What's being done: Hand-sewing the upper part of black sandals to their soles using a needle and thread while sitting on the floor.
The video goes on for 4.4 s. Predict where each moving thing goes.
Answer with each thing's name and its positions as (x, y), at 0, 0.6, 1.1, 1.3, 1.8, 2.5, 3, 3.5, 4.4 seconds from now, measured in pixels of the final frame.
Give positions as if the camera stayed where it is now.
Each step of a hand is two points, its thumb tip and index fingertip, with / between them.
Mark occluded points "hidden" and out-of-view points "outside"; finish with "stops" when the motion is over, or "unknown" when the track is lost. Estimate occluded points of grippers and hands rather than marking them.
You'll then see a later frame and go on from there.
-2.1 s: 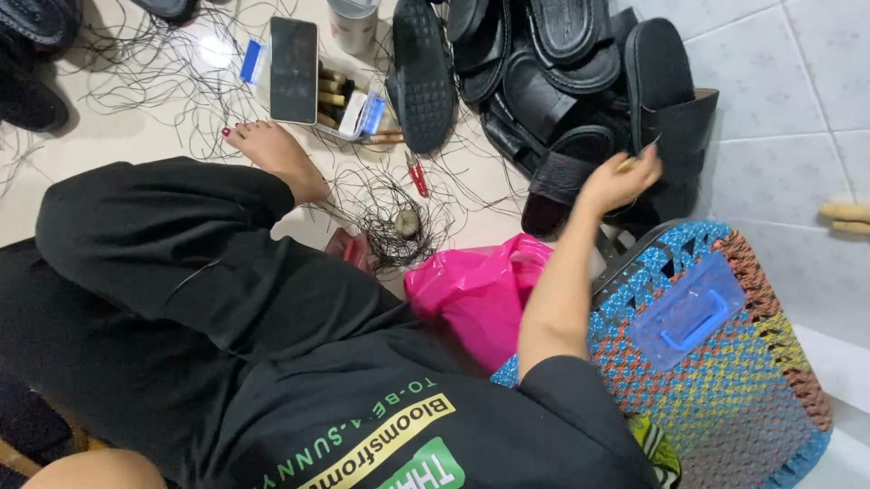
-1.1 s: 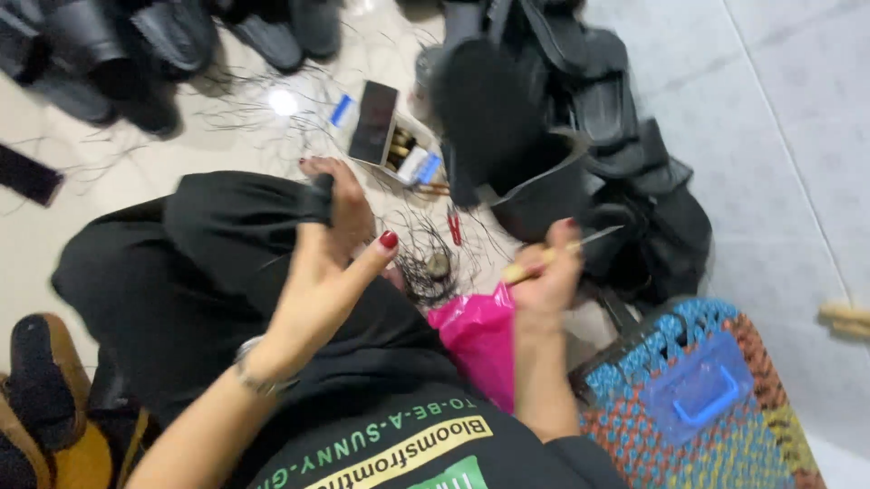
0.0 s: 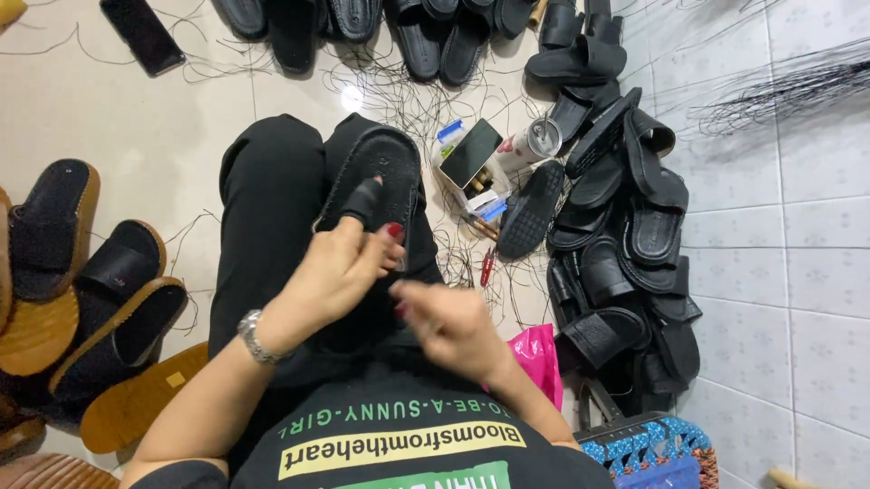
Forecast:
black slide sandal: (370, 224) (382, 219) (365, 223) (372, 216) (391, 227) (392, 239) (393, 242) (401, 247) (394, 248)
wooden-handled sewing awl: (452, 196) (457, 158) (401, 159) (402, 175) (459, 218) (461, 255) (461, 248) (454, 255) (448, 256)
black sewing thread: (396, 272) (352, 253) (354, 248) (355, 246) stops
left hand: (400, 229)/(390, 229) (293, 315)/(308, 258) unknown
right hand: (409, 309)/(392, 292) (419, 161)/(419, 114) (365, 167)/(366, 114) (364, 181)/(367, 127) (458, 253)/(444, 218) (459, 267)/(425, 241) (451, 260)/(413, 236) (450, 266)/(415, 241) (440, 269)/(413, 243)

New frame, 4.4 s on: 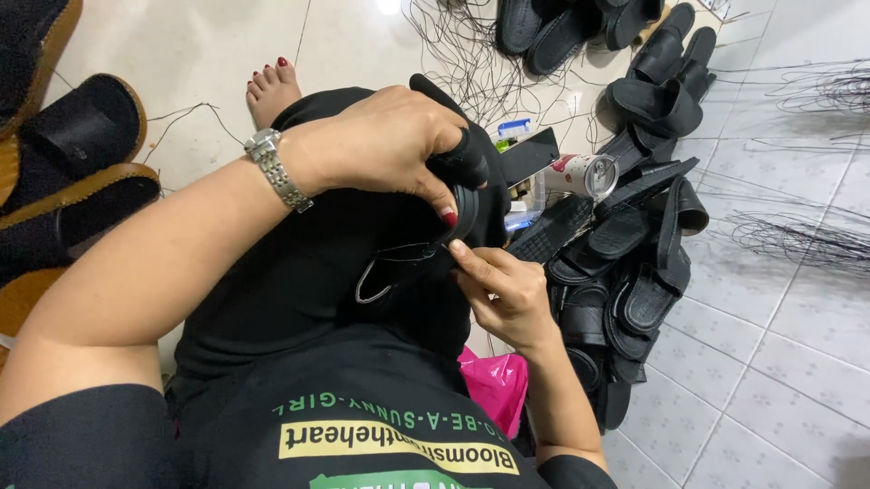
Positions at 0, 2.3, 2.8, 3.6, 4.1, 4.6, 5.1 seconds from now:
black slide sandal: (424, 240) (469, 237) stops
wooden-handled sewing awl: (478, 268) (525, 308) (525, 308) (532, 295) (498, 283) (541, 305) (538, 313)
black sewing thread: (404, 250) hidden hidden (445, 257) (442, 273) (448, 276) (442, 262)
left hand: (448, 214)/(406, 156) (326, 82)/(356, 55) outside (399, 272)/(381, 271) (402, 298)/(420, 288) (418, 287)/(434, 268) (421, 266)/(437, 211)

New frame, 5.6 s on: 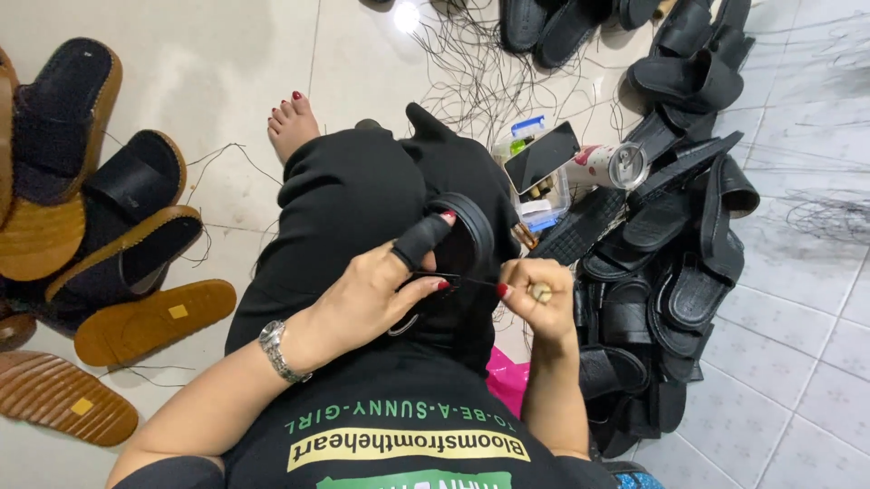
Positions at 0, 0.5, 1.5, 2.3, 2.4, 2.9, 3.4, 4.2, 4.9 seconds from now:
black slide sandal: (455, 250) (421, 246) (421, 246) (421, 246) (421, 246) (424, 269) (425, 269) (436, 237) (431, 242)
wooden-handled sewing awl: (540, 292) (581, 341) (485, 304) (478, 287) (476, 286) (479, 310) (464, 301) (452, 275) (504, 316)
black sewing thread: (465, 280) (404, 260) (437, 272) (401, 273) (393, 273) (393, 273) (393, 273) (408, 259) (446, 284)
left hand: (441, 289)/(436, 268) (338, 235)/(315, 245) (420, 232)/(438, 255) unknown
right hand: (497, 296)/(514, 311) (560, 301)/(560, 286) (446, 280)/(449, 294) (477, 301)/(448, 264) (479, 298)/(447, 263) (487, 321)/(460, 273) (484, 316)/(460, 283) (466, 294)/(456, 263) (466, 308)/(468, 301)

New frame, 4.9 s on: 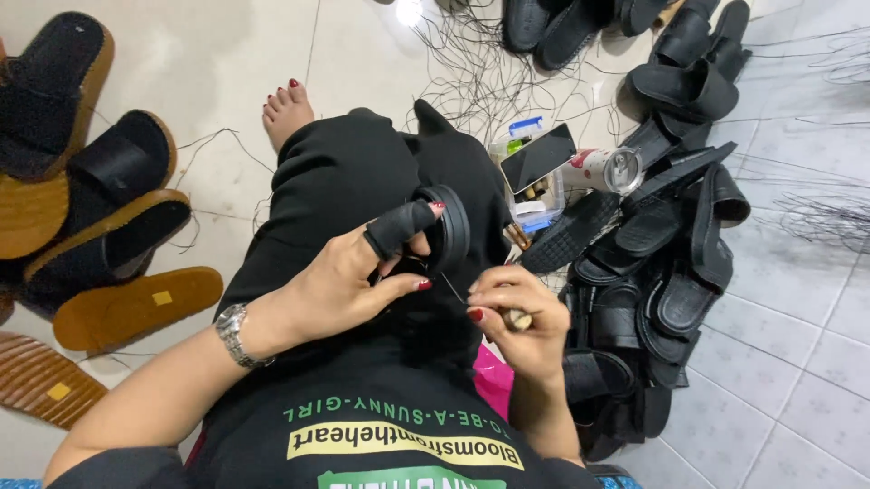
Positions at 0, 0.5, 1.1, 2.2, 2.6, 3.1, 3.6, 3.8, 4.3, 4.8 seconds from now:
black slide sandal: (438, 244) (424, 241) (441, 253) (429, 241) (429, 241) (429, 241) (431, 265) (430, 272) (430, 268) (433, 243)
wooden-handled sewing awl: (515, 319) (511, 312) (551, 323) (487, 303) (489, 308) (495, 277) (505, 306) (491, 300) (486, 295) (474, 278)
black sewing thread: (451, 287) (425, 271) (464, 296) (437, 278) (431, 269) (318, 224) (412, 267) (412, 267) (412, 267) (408, 248)
left hand: (418, 281)/(429, 211) (377, 285)/(361, 180) (402, 286)/(406, 273) (405, 249)/(426, 274) (414, 222)/(430, 240) (87, 138)/(88, 137) (440, 242)/(438, 212) (443, 247)/(423, 219) (450, 248)/(409, 219) (406, 271)/(347, 280)
right hand: (470, 312)/(472, 304) (456, 310)/(481, 282) (520, 345)/(503, 347) (453, 290)/(455, 298) (442, 293)/(442, 296) (485, 290)/(458, 251) (501, 316)/(468, 262) (489, 316)/(461, 276) (488, 310)/(458, 280) (479, 292)/(462, 264)

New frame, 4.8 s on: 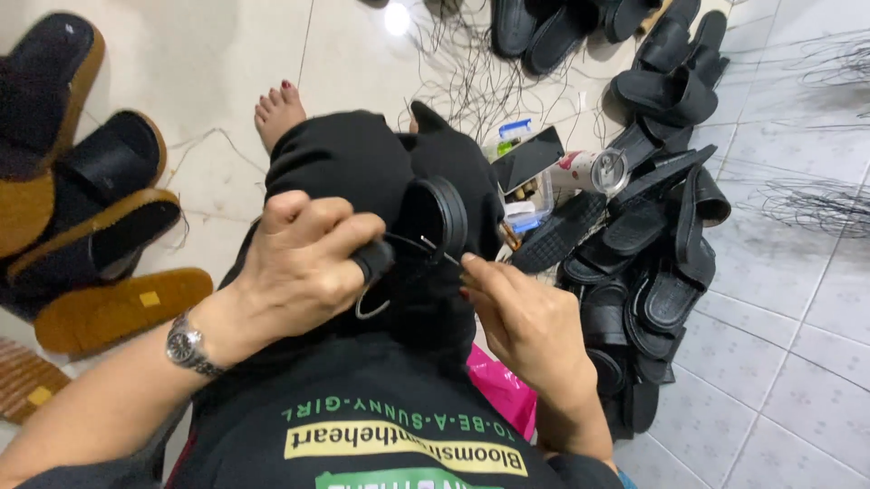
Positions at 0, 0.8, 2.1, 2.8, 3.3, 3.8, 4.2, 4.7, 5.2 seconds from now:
black slide sandal: (430, 238) (442, 252) (433, 228) (420, 237) (433, 230) (414, 226) (430, 250) (430, 250) (439, 250)
wooden-handled sewing awl: (470, 273) (529, 329) (468, 310) (475, 285) (487, 278) (456, 259) (479, 330) (493, 294) (494, 307)
black sewing thread: (405, 242) (468, 290) (420, 247) (407, 251) (430, 253) (415, 265) (405, 274) (317, 224) (415, 274)
left hand: (403, 265)/(342, 274) (409, 302)/(432, 268) (380, 278)/(371, 272) (378, 260)/(334, 274) (416, 197)/(437, 214) (402, 277)/(367, 291) (385, 295)/(382, 314) (43, 127)/(59, 120) (421, 282)/(402, 241)
right hand: (474, 288)/(459, 259) (534, 357)/(502, 297) (460, 265)/(457, 262) (439, 279)/(454, 246) (445, 254)/(450, 273) (431, 233)/(451, 173) (448, 315)/(448, 291) (484, 305)/(459, 269) (492, 319)/(460, 267)

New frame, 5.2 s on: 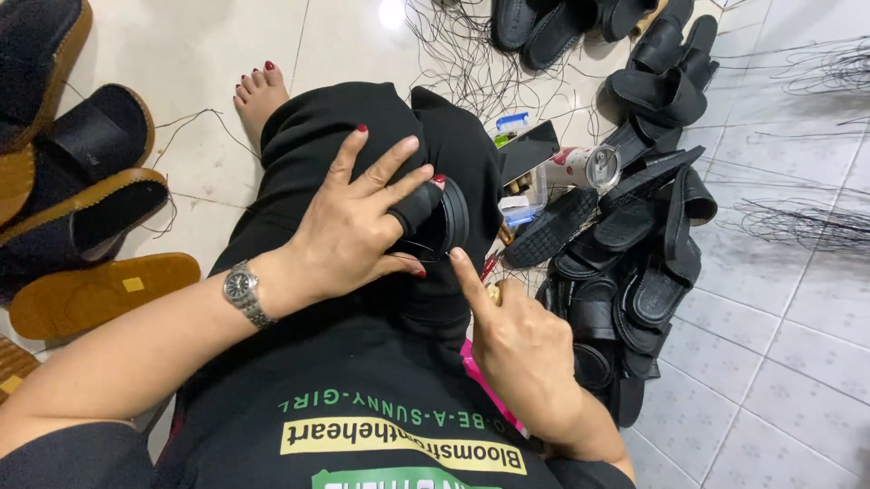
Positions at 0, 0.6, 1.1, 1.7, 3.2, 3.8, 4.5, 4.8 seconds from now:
black slide sandal: (438, 234) (440, 243) (423, 236) (426, 230) (434, 243) (419, 230) (405, 218) (425, 212)
wooden-handled sewing awl: (492, 292) (482, 283) (445, 269) (448, 268) (521, 301) (619, 318) (457, 242) (476, 259)
black sewing thread: (420, 250) (420, 250) (420, 250) (412, 260) (442, 278) (360, 219) hidden hidden
left hand: (418, 266)/(400, 223) (420, 271)/(417, 214) (411, 277)/(402, 218) (387, 271)/(398, 255) (413, 269)/(418, 231) (241, 156)/(199, 139) (384, 278)/(365, 282) (388, 253)/(395, 239)
right hand: (489, 305)/(460, 250) (475, 295)/(478, 269) (447, 277)/(451, 266) (448, 278)/(448, 259) (480, 303)/(482, 306) (610, 290)/(609, 285) (436, 208)/(445, 164) (430, 247)/(456, 201)

